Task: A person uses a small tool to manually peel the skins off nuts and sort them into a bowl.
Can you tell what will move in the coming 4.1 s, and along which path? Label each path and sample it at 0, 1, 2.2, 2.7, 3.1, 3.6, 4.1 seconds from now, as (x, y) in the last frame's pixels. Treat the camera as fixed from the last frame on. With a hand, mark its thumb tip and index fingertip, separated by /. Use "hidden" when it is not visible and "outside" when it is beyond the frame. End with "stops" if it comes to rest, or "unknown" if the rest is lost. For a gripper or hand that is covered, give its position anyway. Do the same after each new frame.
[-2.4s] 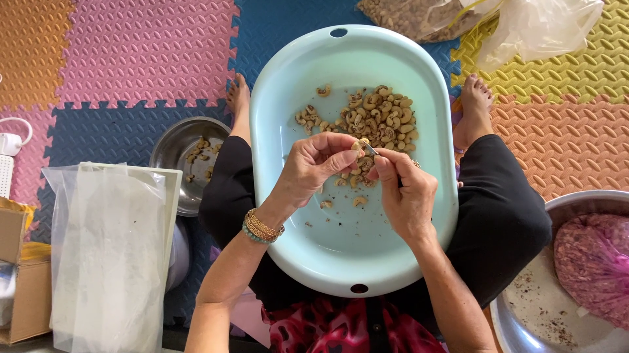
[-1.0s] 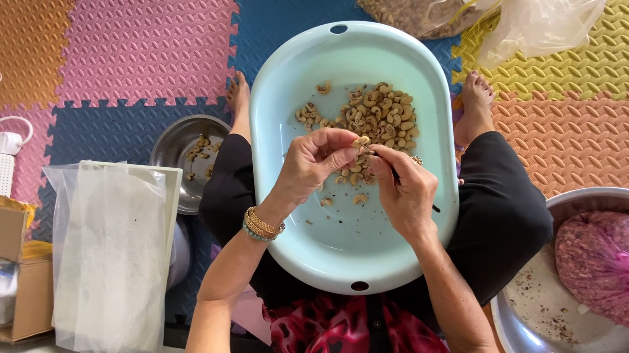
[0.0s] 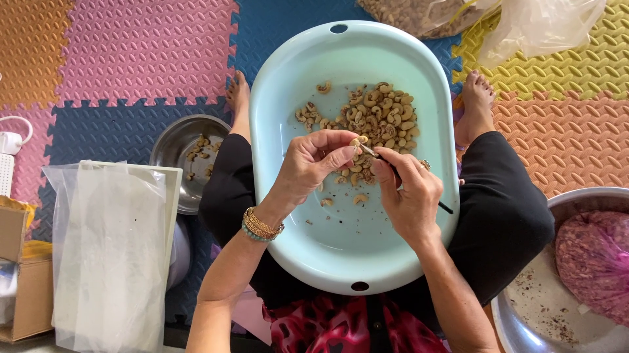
cashew nut: (358, 141) (359, 146) (359, 151) stops
left hand: (355, 150)/(357, 138) (351, 156)/(357, 138) (355, 164)/(358, 143) stops
right hand: (379, 158)/(377, 149) (377, 163)/(366, 155) (377, 168)/(369, 162) (375, 163)/(371, 155) (384, 163)/(381, 155) (385, 163)/(381, 155) (379, 164)/(371, 164)

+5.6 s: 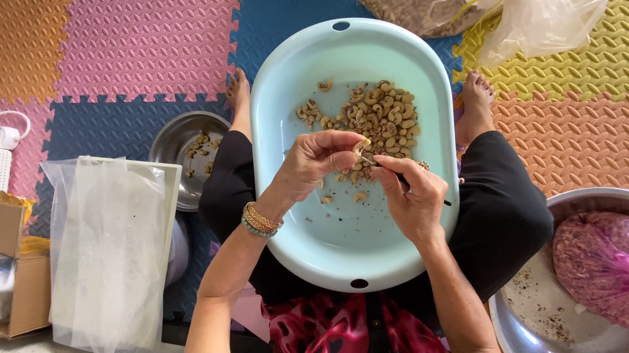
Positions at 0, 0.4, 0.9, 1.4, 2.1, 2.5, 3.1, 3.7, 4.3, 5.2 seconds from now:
left hand: (353, 157)/(359, 139) (354, 158)/(359, 141) (352, 158)/(360, 143) (352, 160)/(361, 146) (353, 164)/(361, 146) (356, 169)/(359, 148) (365, 168)/(360, 150) (364, 168)/(360, 151) (362, 167)/(361, 150) (365, 162)/(362, 145)
right hand: (379, 164)/(378, 160) (377, 164)/(377, 160) (388, 160)/(383, 154) (381, 162)/(376, 159) (393, 169)/(378, 176) (374, 166)/(374, 160) (374, 165)/(375, 160) (376, 166)/(375, 162) (384, 160)/(376, 156) (376, 163)/(376, 157)

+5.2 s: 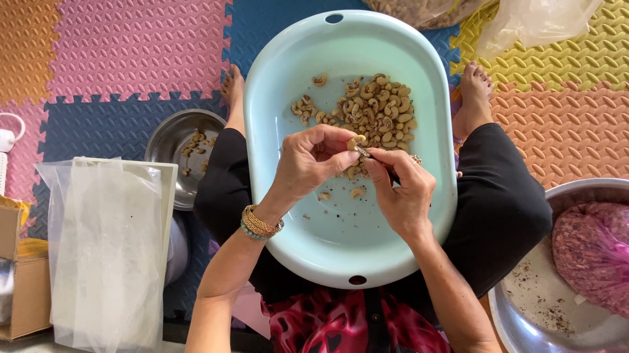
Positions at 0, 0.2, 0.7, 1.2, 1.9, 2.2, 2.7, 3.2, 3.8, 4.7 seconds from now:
left hand: (360, 156)/(357, 139) (361, 158)/(358, 142) (361, 155)/(357, 140) (358, 154)/(356, 138) (352, 147)/(352, 131) (349, 147)/(354, 133) (361, 151)/(356, 132) (359, 153)/(353, 136) (359, 154)/(355, 137) (353, 151)/(352, 135)
right hand: (371, 157)/(371, 151) (371, 157)/(371, 153) (370, 156)/(372, 152) (381, 150)/(374, 147) (379, 150)/(367, 161) (378, 147)/(371, 139) (373, 151)/(369, 145) (370, 151)/(368, 144) (378, 151)/(375, 144) (374, 155)/(370, 147)

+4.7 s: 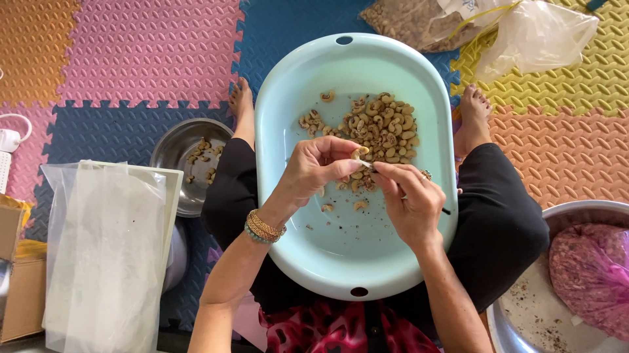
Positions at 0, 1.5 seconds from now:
small peeling knife with black handle: (402, 185) (398, 171)
right hand: (378, 169)/(375, 162) (369, 157)/(372, 152)

